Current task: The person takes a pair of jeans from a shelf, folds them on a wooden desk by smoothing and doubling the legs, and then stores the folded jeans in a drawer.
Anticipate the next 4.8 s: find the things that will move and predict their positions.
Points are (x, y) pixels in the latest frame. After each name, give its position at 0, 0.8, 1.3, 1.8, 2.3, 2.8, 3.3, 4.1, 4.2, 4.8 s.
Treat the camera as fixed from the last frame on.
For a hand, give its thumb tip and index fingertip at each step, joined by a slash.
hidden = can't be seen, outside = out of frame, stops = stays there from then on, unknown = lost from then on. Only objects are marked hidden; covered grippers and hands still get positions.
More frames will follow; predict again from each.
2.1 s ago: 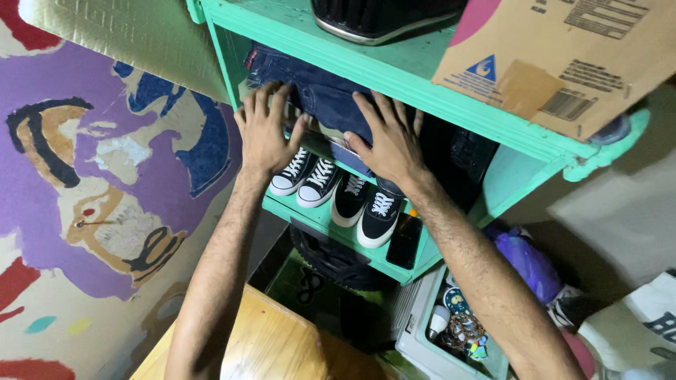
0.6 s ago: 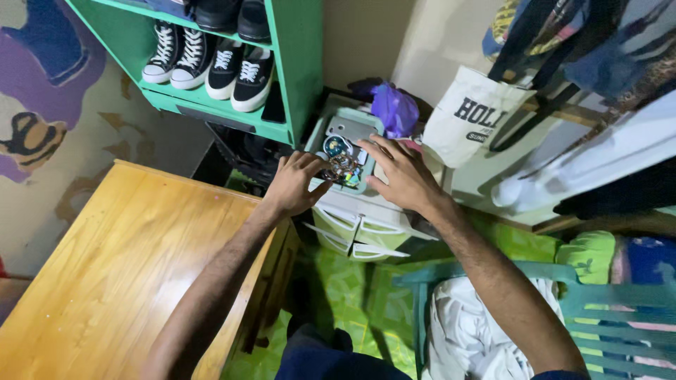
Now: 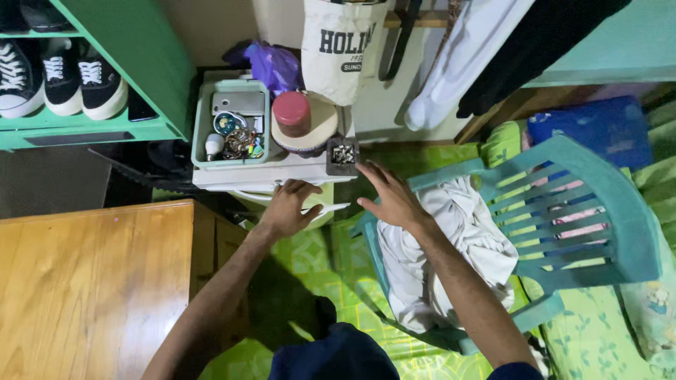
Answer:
white cloth bundle: (446, 253) (446, 253) (446, 253) (398, 246) (410, 253) (419, 268) (421, 266) (429, 280) (433, 284) (431, 323)
left hand: (318, 208)/(319, 192) (354, 306)/(353, 285) (373, 302)/(371, 276) (385, 304)/(384, 277) (422, 328)/(422, 294) (410, 277)/(428, 272) (400, 284)/(412, 253) (397, 275)/(394, 267) (394, 281)/(392, 269) (367, 309)/(373, 310)
right hand: (361, 202)/(360, 163) (402, 305)/(421, 267) (395, 303)/(422, 269) (408, 292)/(417, 285) (410, 266)/(412, 266) (416, 269)/(415, 268) (414, 305)/(455, 288) (432, 284)/(425, 283) (431, 286)/(427, 284) (410, 289)/(406, 270)

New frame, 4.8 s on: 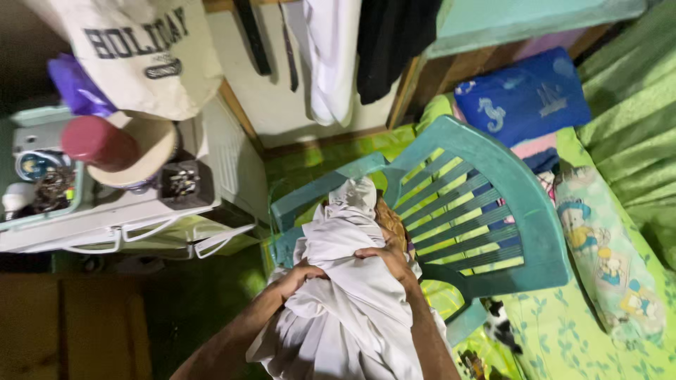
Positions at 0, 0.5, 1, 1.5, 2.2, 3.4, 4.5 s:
white cloth bundle: (343, 290) (364, 276) (310, 313) (282, 346) (260, 368) (169, 336) outside
left hand: (319, 271)/(327, 273) (339, 246)/(350, 241) (324, 225)/(295, 159) (270, 260)/(277, 223) (278, 268)/(295, 239) (160, 282)/(93, 264) outside
right hand: (363, 249)/(361, 228) (389, 227)/(386, 191) (372, 239)/(369, 199) (318, 245)/(343, 207) (308, 325)/(259, 260) (166, 282)/(169, 223) outside

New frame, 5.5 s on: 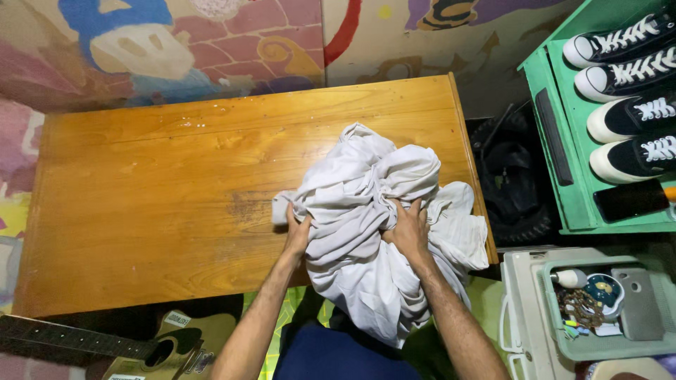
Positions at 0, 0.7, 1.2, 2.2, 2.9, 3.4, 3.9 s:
white cloth bundle: (370, 227) (389, 229) (398, 235) (411, 224) (396, 222) (400, 223) (399, 216)
left hand: (317, 213)/(295, 201) (413, 207)/(410, 201) (411, 199)/(414, 193) (408, 204)/(413, 188) (412, 244)/(401, 181) (422, 242)/(410, 185) (421, 222)/(409, 181)
right hand: (382, 233)/(391, 197) (394, 242)/(399, 222) (458, 300)/(472, 301) (423, 195)/(424, 190) (413, 198)/(425, 176) (415, 188)/(417, 189) (498, 236)/(494, 242)

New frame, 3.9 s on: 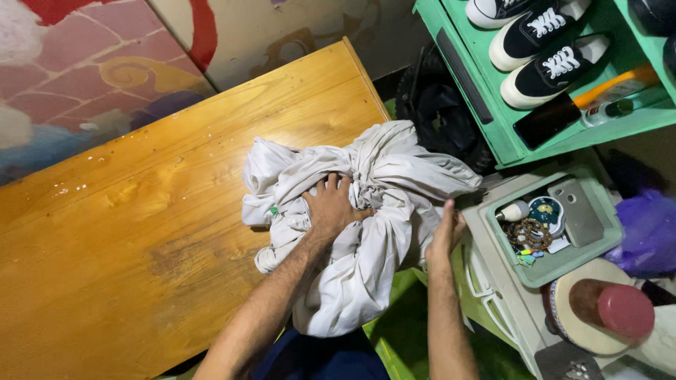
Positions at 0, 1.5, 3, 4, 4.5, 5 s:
white cloth bundle: (349, 216) (334, 224) (351, 216) (357, 232) (342, 297) (343, 348)
left hand: (372, 216)/(348, 176) (332, 211)/(333, 200) (349, 254)/(361, 201) (354, 269)/(367, 228) (335, 336)/(352, 285) outside/(342, 331)
right hand: (450, 201)/(449, 205) (353, 269)/(348, 216) (354, 237)/(358, 209) (399, 265)/(375, 255) (394, 316)/(368, 297) (396, 370)/(371, 338)

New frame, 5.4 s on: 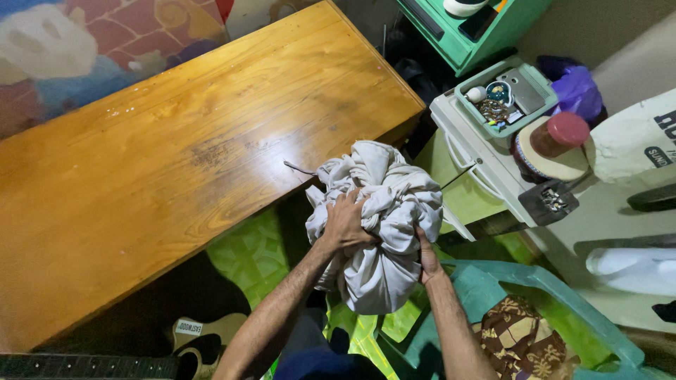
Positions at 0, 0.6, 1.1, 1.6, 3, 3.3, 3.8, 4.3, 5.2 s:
white cloth bundle: (375, 224) (338, 290) (316, 248) (325, 243) (436, 255) (427, 258) (425, 243) (418, 197) (409, 179)
left hand: (372, 241)/(372, 195) (341, 283)/(327, 251) (314, 253)/(291, 241) (323, 246)/(301, 236) (416, 232)/(415, 205) (419, 230)/(414, 203) (419, 218)/(417, 193) (411, 178)/(400, 159) (403, 164)/(393, 151)
right hand: (419, 227)/(396, 226) (364, 257)/(364, 256) (316, 224)/(326, 201) (325, 220)/(329, 208) (443, 219)/(443, 214) (444, 221)/(447, 213) (442, 207)/(445, 200) (432, 161)/(437, 168) (405, 181)/(416, 169)

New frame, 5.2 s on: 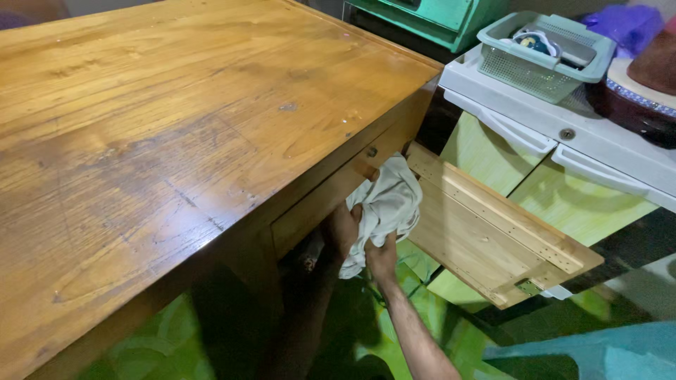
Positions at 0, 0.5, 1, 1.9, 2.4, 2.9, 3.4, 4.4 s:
white cloth bundle: (380, 211) (372, 186) (381, 209) (377, 226) (347, 238) outside stops
wooden cabinet door: (491, 232) (491, 232) (492, 229) (405, 257) (368, 247) (361, 233) (347, 223) (338, 223)
left hand: (361, 206)/(340, 185) (355, 223)/(363, 197) (348, 208)/(353, 184) (346, 211)/(352, 183) (358, 245)/(350, 212) (334, 302)/(269, 253) (306, 279)/(257, 249) (296, 273)/(248, 241)
right hand: (367, 235)/(384, 212) (365, 195)/(375, 170) (412, 206)/(422, 186) (410, 233)/(427, 240) (383, 224)/(375, 227) (357, 242)/(367, 221) (329, 229)/(346, 209) (324, 225)/(339, 207)

